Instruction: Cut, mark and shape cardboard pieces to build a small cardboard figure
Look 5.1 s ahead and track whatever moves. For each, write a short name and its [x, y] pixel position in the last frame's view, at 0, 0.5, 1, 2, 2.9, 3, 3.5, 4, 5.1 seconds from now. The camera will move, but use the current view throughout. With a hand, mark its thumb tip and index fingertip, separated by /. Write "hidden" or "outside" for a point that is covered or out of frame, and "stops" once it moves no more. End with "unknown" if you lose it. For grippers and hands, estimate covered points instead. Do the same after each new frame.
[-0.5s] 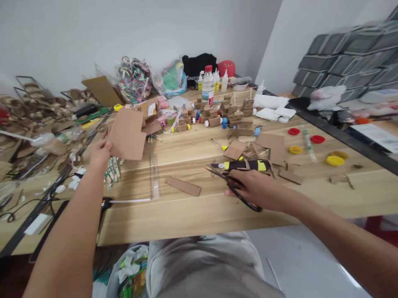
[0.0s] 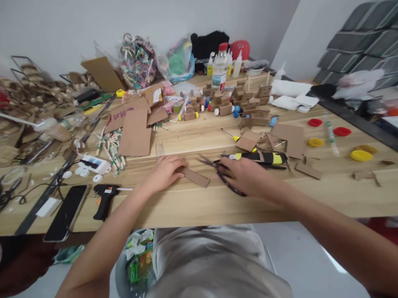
black scissors: [224, 173] [240, 189] [242, 173] [242, 173] [242, 173] [242, 173] [235, 169] [224, 173] [222, 169]
narrow cardboard strip: [194, 176] [188, 194] [174, 212] [184, 201] [183, 199] [184, 198] [186, 200] [189, 204] [189, 208]
left hand: [181, 175]/[188, 168] [177, 196]/[177, 192] [160, 218]/[161, 211] [171, 206]/[173, 201] [168, 205]/[169, 199] [168, 206]/[170, 199] [170, 207]/[171, 200] [171, 208]/[173, 203] [170, 210]/[172, 203]
right hand: [217, 174]/[220, 172] [234, 187]/[239, 186] [220, 182]/[215, 176] [182, 141]/[183, 130] [233, 164]/[234, 164] [246, 170]/[244, 172] [248, 173]/[231, 162] [235, 178]/[217, 168] [236, 174]/[217, 162]

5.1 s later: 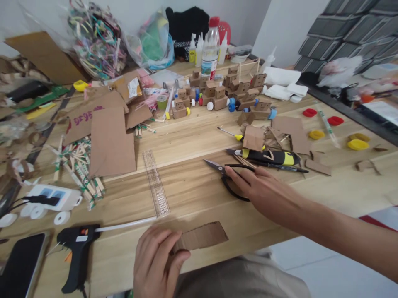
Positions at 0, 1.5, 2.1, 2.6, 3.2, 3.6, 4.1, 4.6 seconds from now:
black scissors: [230, 177] [238, 181] [237, 180] [234, 179] [278, 189] [306, 186] [326, 187] [341, 184]
narrow cardboard strip: [200, 237] [196, 235] [197, 235] [198, 234] [201, 211] stops
left hand: [177, 247]/[177, 235] [176, 244]/[176, 234] [177, 245]/[178, 234] [179, 246]/[179, 235] [186, 221]/[184, 212] [205, 170]/[209, 164] [199, 151]/[203, 152] [193, 145]/[199, 147]
right hand: [247, 182]/[222, 169] [249, 183]/[221, 171] [248, 181]/[224, 171] [246, 181]/[219, 170] [274, 192]/[253, 173] [287, 189]/[272, 169] [291, 196]/[277, 176] [296, 196]/[280, 177]

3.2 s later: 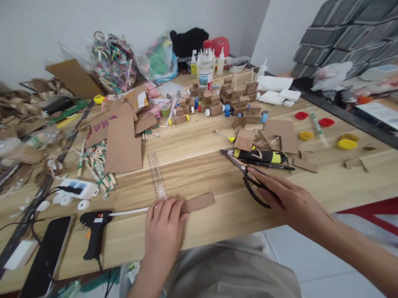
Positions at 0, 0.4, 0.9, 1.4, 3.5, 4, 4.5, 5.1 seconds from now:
large notched cardboard sheet: [123, 142] [123, 142] [123, 142] [123, 142] [133, 148] [100, 127] outside outside
black scissors: [254, 180] [262, 174] [263, 182] [266, 186] [254, 159] hidden hidden [257, 153]
clear plastic ruler: [157, 176] [157, 176] [157, 176] [157, 176] [157, 176] [157, 176] [157, 176] [161, 154]
left hand: [183, 210]/[182, 203] [203, 169]/[206, 164] [198, 153]/[201, 153] [193, 148]/[198, 149] [117, 147]/[114, 144] [79, 134]/[84, 141] outside outside
right hand: [259, 186]/[240, 169] [270, 183]/[259, 167] [275, 190]/[264, 173] [279, 190]/[266, 173] [255, 159]/[251, 154] unknown

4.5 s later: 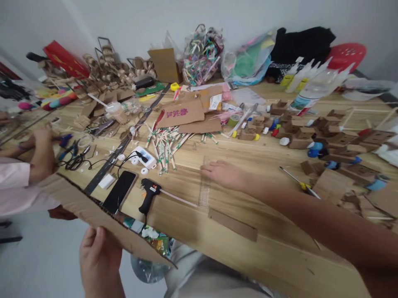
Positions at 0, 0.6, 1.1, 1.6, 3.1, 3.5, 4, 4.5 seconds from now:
large notched cardboard sheet: [103, 220] [85, 221] outside hidden [368, 165] [330, 139] [286, 127] [251, 120]
narrow cardboard strip: [233, 224] [233, 224] [233, 224] [233, 224] [230, 202] [237, 193] [243, 189] [243, 189]
clear plastic ruler: [205, 184] [216, 162] [213, 164] [208, 160] [204, 149] stops
left hand: [102, 226]/[101, 223] [91, 223]/[92, 223] outside/[15, 280] unknown
right hand: [211, 173]/[201, 177] [187, 150]/[190, 145] [146, 222]/[138, 222] [205, 175]/[202, 164] [321, 212]/[307, 213] [300, 186]/[290, 184] [280, 165]/[269, 166] [255, 173]/[259, 177]

